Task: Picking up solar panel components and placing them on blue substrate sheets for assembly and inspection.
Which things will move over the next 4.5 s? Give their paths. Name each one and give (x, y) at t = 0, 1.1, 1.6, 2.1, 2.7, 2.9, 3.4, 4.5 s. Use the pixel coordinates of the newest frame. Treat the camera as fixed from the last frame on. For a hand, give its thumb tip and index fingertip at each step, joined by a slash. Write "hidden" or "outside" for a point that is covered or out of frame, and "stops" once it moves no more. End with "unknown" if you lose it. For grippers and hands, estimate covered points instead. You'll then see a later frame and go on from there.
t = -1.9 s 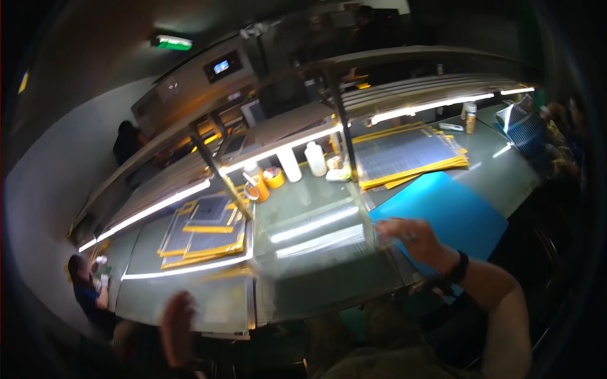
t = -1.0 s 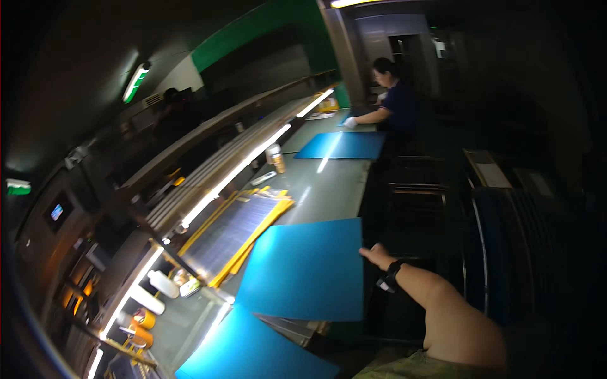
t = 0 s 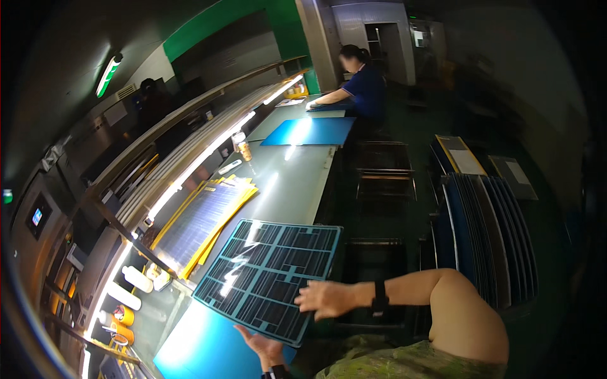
blue substrate sheet: (267, 276) (267, 275) (269, 282) (271, 252) stops
black grid-patterned solar film: (267, 276) (267, 273) (217, 220) (255, 288) (213, 360) stops
left hand: (235, 323)/(252, 307) (236, 329)/(259, 312) (271, 308)/(278, 305) (212, 360)/(223, 354) outside outside outside outside
right hand: (318, 317)/(302, 309) (297, 342)/(295, 338) (241, 241)/(231, 239) (346, 272)/(342, 265) (303, 347)/(309, 344) (304, 347)/(309, 342) (304, 347)/(308, 343) (302, 329)/(306, 327)

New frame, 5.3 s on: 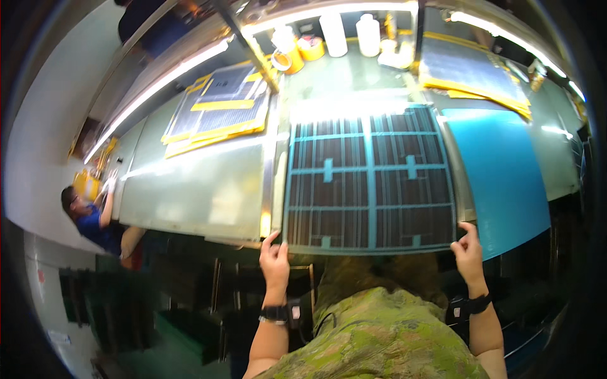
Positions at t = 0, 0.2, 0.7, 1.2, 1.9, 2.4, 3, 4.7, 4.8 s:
blue substrate sheet: (371, 175) (371, 175) (371, 175) (371, 175) (371, 175) (371, 175) (378, 187) hidden hidden
black grid-patterned solar film: (371, 172) (362, 173) (365, 177) (368, 183) (366, 185) (362, 191) (369, 185) hidden hidden
left hand: (286, 244)/(278, 232) (280, 245)/(278, 227) (286, 253)/(290, 238) (303, 143)/(290, 127) (309, 140)/(294, 120) (300, 167)/(283, 151) (281, 261)/(283, 257) (338, 233)/(328, 204) (336, 235)/(327, 208)
right hand: (455, 245)/(459, 228) (451, 236)/(451, 211) (428, 128)/(421, 112) (434, 134)/(424, 113) (431, 131)/(429, 115) (453, 264)/(454, 245) (457, 248)/(449, 232) (494, 229)/(491, 225) (489, 231)/(487, 227)

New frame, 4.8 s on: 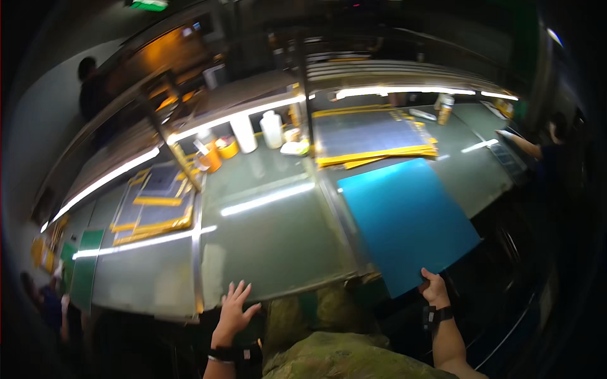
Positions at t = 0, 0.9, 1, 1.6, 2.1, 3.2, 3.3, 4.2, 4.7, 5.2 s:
blue substrate sheet: (408, 223) outside outside outside (218, 378) (208, 369) (208, 368) hidden hidden hidden
left hand: (260, 308)/(248, 286) outside outside outside outside (217, 372)/(215, 373) (217, 372)/(214, 372) outside (273, 359)/(273, 359) (275, 371)/(276, 372)
right hand: (422, 274)/(420, 271) (251, 305)/(240, 301) (275, 278)/(266, 274) (339, 247)/(331, 232) (343, 250)/(333, 234) (347, 248)/(337, 233) unknown

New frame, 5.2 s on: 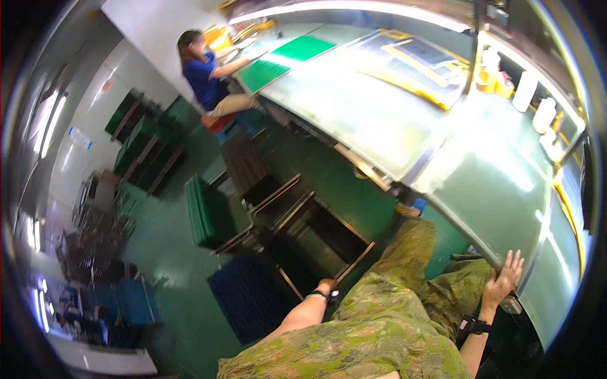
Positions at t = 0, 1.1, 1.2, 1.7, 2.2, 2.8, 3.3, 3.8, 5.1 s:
left hand: (334, 285)/(332, 286) (344, 230)/(343, 232) (341, 232)/(339, 234) (323, 205)/(317, 199) (394, 163)/(384, 148) (394, 163)/(384, 147) unknown
right hand: (496, 263)/(509, 248) (480, 267)/(497, 251) (479, 267)/(497, 251) (493, 270)/(507, 258) (522, 288)/(530, 283) stops

